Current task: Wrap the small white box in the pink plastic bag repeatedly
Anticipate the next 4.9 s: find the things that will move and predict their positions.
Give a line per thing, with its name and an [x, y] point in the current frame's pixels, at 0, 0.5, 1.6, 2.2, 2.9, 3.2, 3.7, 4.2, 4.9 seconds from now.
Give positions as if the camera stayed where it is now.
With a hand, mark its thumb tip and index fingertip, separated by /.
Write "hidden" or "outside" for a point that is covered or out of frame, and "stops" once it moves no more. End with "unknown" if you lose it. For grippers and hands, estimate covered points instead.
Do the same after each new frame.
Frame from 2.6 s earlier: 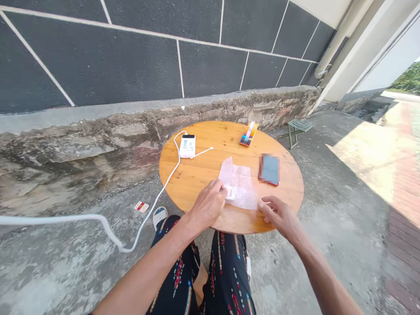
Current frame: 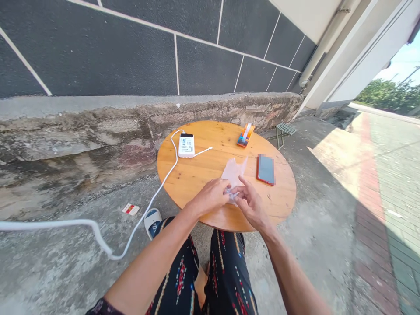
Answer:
left hand: [226, 195]/[229, 195] [229, 195]/[230, 201] [236, 194]/[232, 193] [229, 194]/[231, 190] [228, 196]/[231, 182] [229, 196]/[232, 190] [229, 196]/[234, 190] [230, 197]/[234, 191] [234, 200]/[237, 193]
right hand: [236, 198]/[239, 177] [241, 193]/[244, 179] [244, 196]/[235, 173] [248, 183]/[238, 176] [233, 177]/[228, 180] [239, 172]/[233, 169] [237, 182]/[229, 183] [240, 187]/[233, 184] [240, 196]/[235, 189]

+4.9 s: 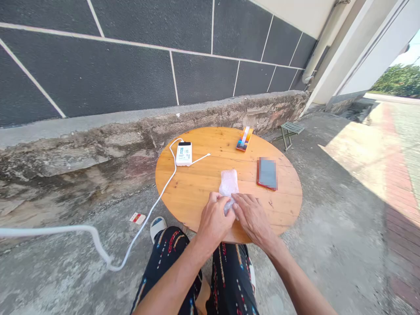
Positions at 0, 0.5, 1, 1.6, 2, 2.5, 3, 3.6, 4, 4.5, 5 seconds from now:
left hand: [229, 209]/[232, 201] [229, 209]/[232, 201] [227, 208]/[232, 201] [220, 189]/[219, 193] [227, 187]/[224, 191] [218, 184]/[219, 185] [221, 201]/[228, 202] [228, 212]/[231, 213] stops
right hand: [235, 204]/[230, 196] [236, 206]/[231, 196] [235, 215]/[230, 201] [236, 215]/[231, 204] [238, 215]/[231, 205] [237, 216]/[231, 205] [237, 215]/[230, 203] [239, 217]/[229, 204] [240, 213]/[233, 213] [238, 218]/[230, 215] [236, 215]/[233, 213]

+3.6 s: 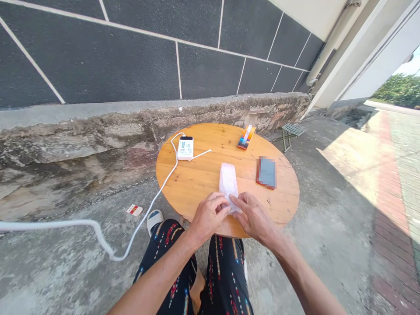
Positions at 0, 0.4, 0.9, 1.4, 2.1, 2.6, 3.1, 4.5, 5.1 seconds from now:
left hand: [228, 207]/[232, 208] [229, 206]/[231, 208] [229, 209]/[231, 209] [229, 208]/[230, 210] [228, 207]/[229, 209] [224, 193]/[223, 186] [226, 192]/[224, 187] [225, 187]/[222, 191] [227, 189]/[227, 187]
right hand: [238, 213]/[230, 199] [240, 208]/[234, 208] [238, 213]/[230, 210] [236, 211]/[233, 209] [237, 209]/[228, 201] [238, 207]/[229, 202] [237, 208]/[229, 203] [233, 216]/[229, 203] [234, 207]/[228, 198]

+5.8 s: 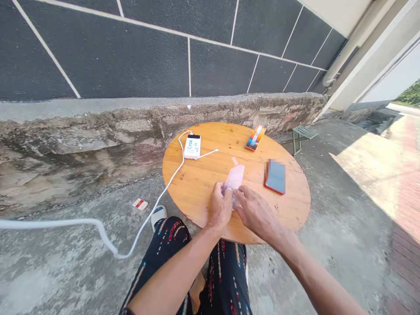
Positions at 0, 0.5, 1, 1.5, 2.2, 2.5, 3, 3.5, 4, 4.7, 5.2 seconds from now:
pink plastic bag: [234, 181] [233, 188] [229, 192] [230, 192] [232, 199] stops
left hand: [229, 190]/[230, 189] [233, 187]/[231, 184] [229, 186]/[228, 183] [231, 186]/[233, 185] [232, 191]/[235, 190] [231, 200]/[232, 188] [227, 195]/[231, 184] [228, 191]/[232, 190] stops
right hand: [239, 206]/[234, 197] [237, 209]/[231, 199] [236, 206]/[230, 192] [237, 201]/[233, 190] [232, 207]/[237, 193] [232, 206]/[236, 195] [232, 196]/[239, 198] [245, 185]/[243, 195] [237, 178]/[243, 189] [236, 179]/[235, 184] [237, 178]/[235, 182]

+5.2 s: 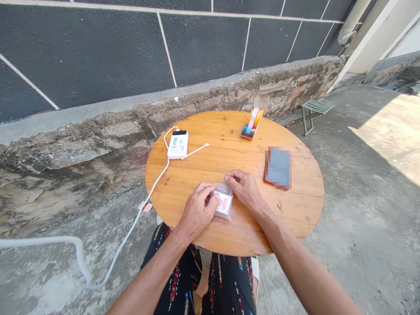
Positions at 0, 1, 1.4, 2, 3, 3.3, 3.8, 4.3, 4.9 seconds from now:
left hand: [216, 195]/[222, 189] [215, 194]/[216, 192] [213, 193]/[215, 189] [210, 191]/[214, 195] [210, 194]/[215, 183] [212, 193]/[216, 182] [211, 193]/[219, 188] [211, 192]/[219, 193] [210, 192]/[218, 194]
right hand: [227, 177]/[225, 182] [226, 183]/[227, 188] [225, 189]/[223, 195] [231, 205]/[225, 203] [241, 228]/[240, 210] [241, 228]/[241, 211] [240, 227]/[240, 212] [241, 226]/[238, 214] [226, 213]/[216, 202]

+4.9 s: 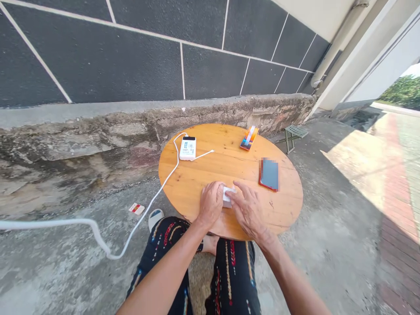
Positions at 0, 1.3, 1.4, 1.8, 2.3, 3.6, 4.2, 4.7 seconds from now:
pink plastic bag: [228, 197] [223, 194] [223, 194] [223, 195] [227, 186] [236, 185] [235, 186] [229, 183]
left hand: [221, 186]/[226, 188] [221, 198]/[221, 186] [222, 198]/[221, 187] [219, 202]/[220, 187] [217, 204]/[223, 184] [219, 198]/[219, 190] [225, 175]/[225, 178] [208, 173]/[207, 170]
right hand: [233, 202]/[225, 194] [232, 193]/[228, 192] [232, 192]/[228, 193] [234, 182]/[233, 185] [237, 160]/[237, 165] [254, 183]/[252, 176] [248, 174]/[246, 177] [252, 173]/[248, 170]

